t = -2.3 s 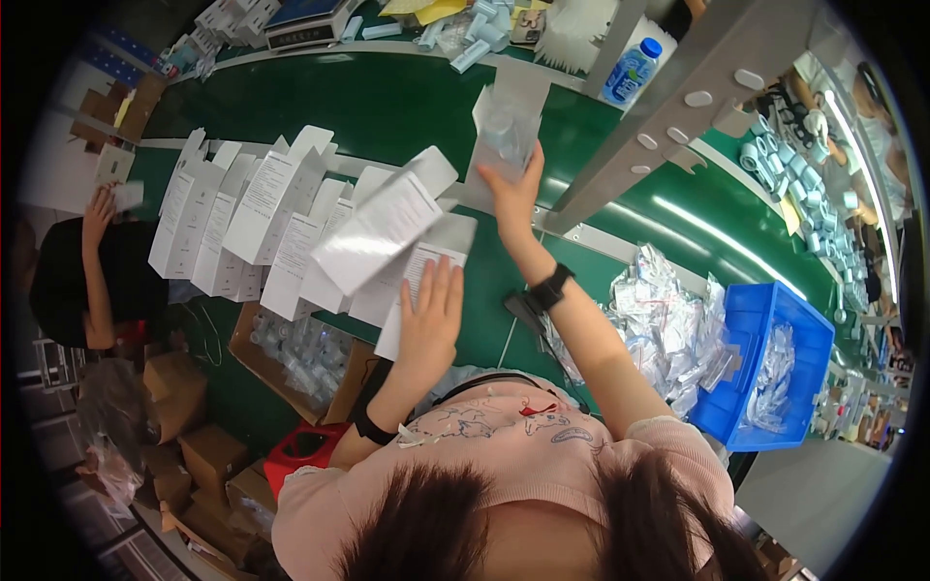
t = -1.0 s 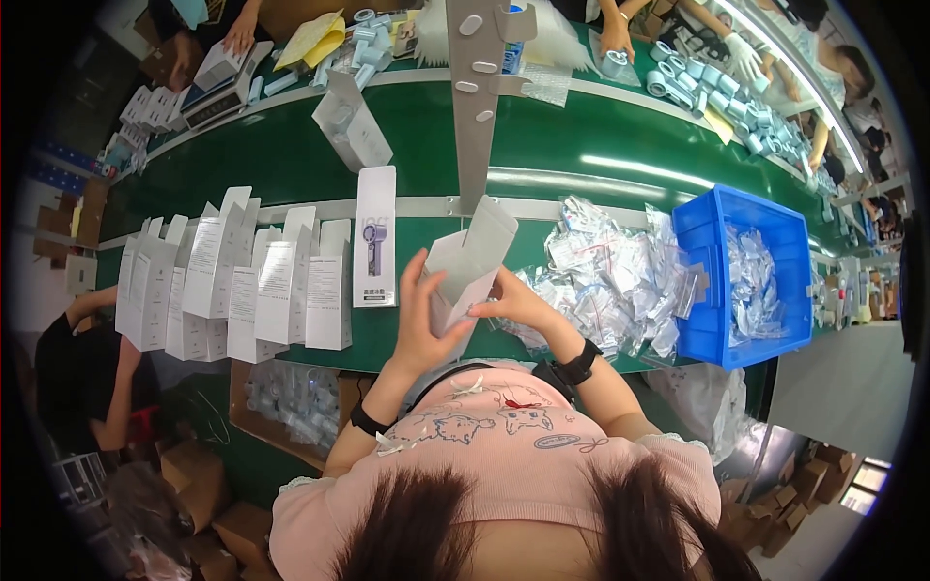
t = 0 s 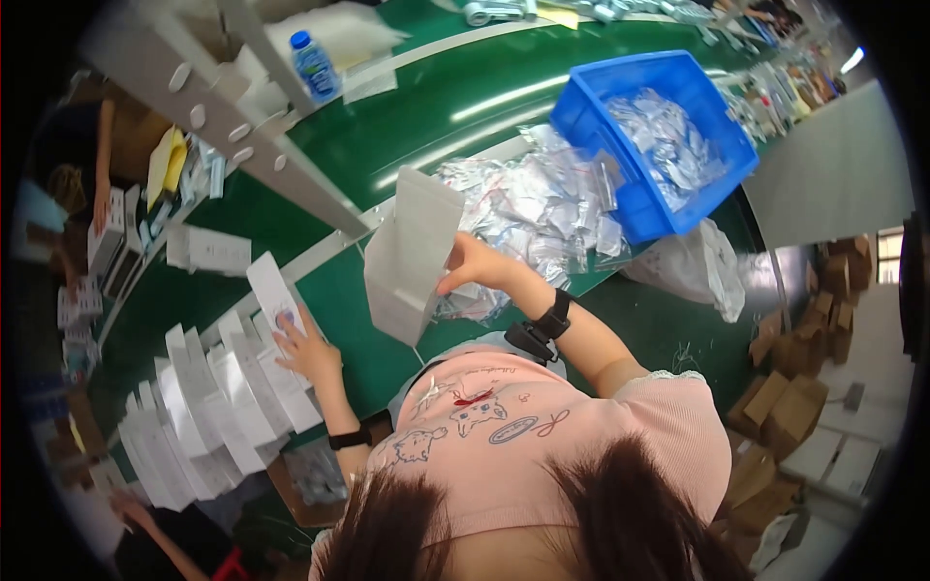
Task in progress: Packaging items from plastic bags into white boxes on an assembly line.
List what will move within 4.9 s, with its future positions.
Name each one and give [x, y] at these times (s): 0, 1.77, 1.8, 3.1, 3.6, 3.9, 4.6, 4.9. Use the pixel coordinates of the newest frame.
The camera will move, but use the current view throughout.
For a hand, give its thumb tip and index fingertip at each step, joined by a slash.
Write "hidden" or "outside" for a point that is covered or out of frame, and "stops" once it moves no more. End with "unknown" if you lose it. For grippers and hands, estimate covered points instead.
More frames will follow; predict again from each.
white product box: [408, 261] [362, 284] [363, 285] [347, 303] [345, 289] [346, 287] [338, 297] [346, 284]
left hand: [322, 343]/[300, 305] [401, 321]/[344, 282] [401, 321]/[344, 282] [366, 318]/[309, 310] [367, 305]/[311, 298] [373, 303]/[312, 297] [386, 303]/[321, 310] [386, 297]/[325, 300]
right hand: [437, 293]/[412, 233] [395, 314]/[373, 239] [396, 312]/[372, 241] [430, 338]/[407, 282] [464, 302]/[451, 271] [475, 293]/[463, 265] [370, 330]/[338, 262] [377, 322]/[350, 248]

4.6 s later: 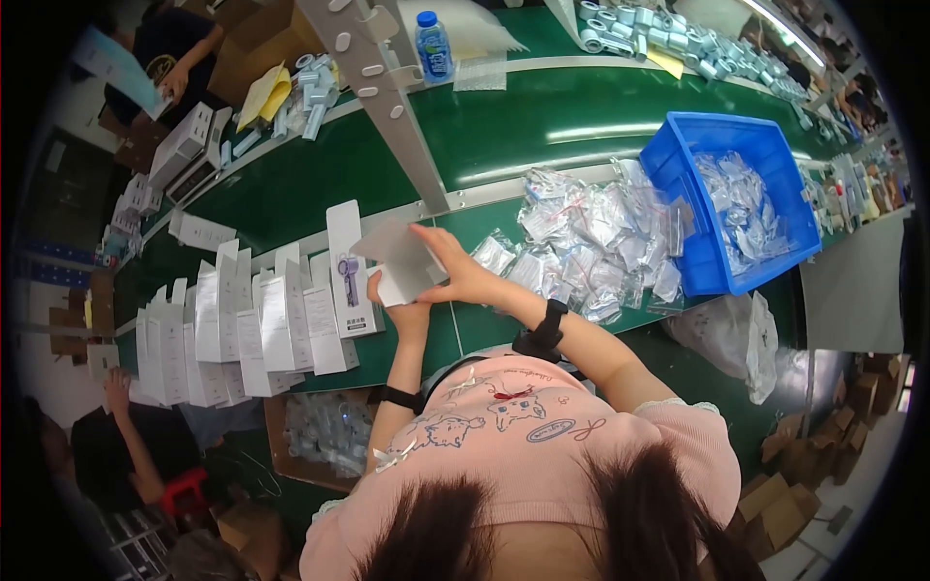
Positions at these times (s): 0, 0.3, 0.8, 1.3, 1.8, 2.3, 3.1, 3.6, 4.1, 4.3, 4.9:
white product box: [403, 261] [414, 251] [410, 237] [423, 262] [410, 252] [416, 267] [413, 259] [412, 267] [426, 240] [440, 216] [407, 219]
bubble-wrapped handheld fan: hidden hidden outside outside outside outside outside outside [501, 81] [439, 84] [386, 207]
left hand: [445, 282]/[382, 269] [447, 276]/[389, 260] [447, 261]/[383, 246] [460, 292]/[398, 267] [446, 288]/[384, 257] [449, 294]/[388, 269] [448, 293]/[386, 268] [445, 298]/[383, 271] [454, 276]/[394, 232] [464, 263]/[407, 219] [451, 255]/[386, 243]
right hand: [424, 299]/[415, 227] [433, 294]/[429, 219] [429, 283]/[430, 206] [503, 230]/[491, 195] [604, 142]/[597, 135] [505, 223]/[494, 218] unknown

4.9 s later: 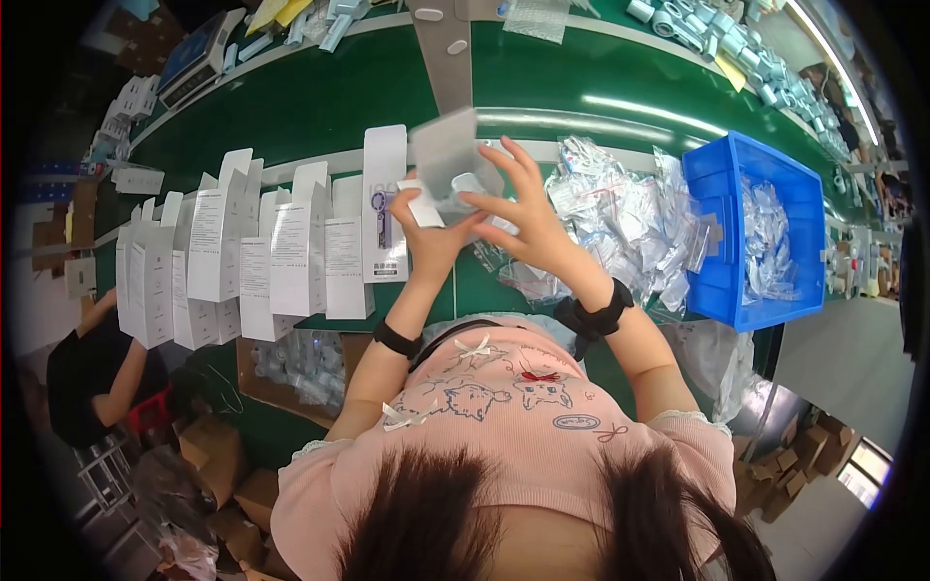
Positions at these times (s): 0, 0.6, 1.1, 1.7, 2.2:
white product box: [452, 171] [434, 185] [441, 186] [438, 179] [520, 158]
bubble-wrapped handheld fan: [468, 186] [433, 203] [429, 207] hidden hidden
small plastic accessory bag: hidden [582, 154] [489, 188] [446, 183] [537, 157]
left hand: [488, 217]/[420, 191] [445, 219]/[428, 200] [428, 193]/[416, 192] [425, 197]/[417, 195] [402, 178]/[371, 148]
right hand: [503, 193]/[499, 162] [580, 146]/[585, 122] [503, 187]/[514, 164] [463, 249]/[451, 227] [512, 191]/[538, 135]

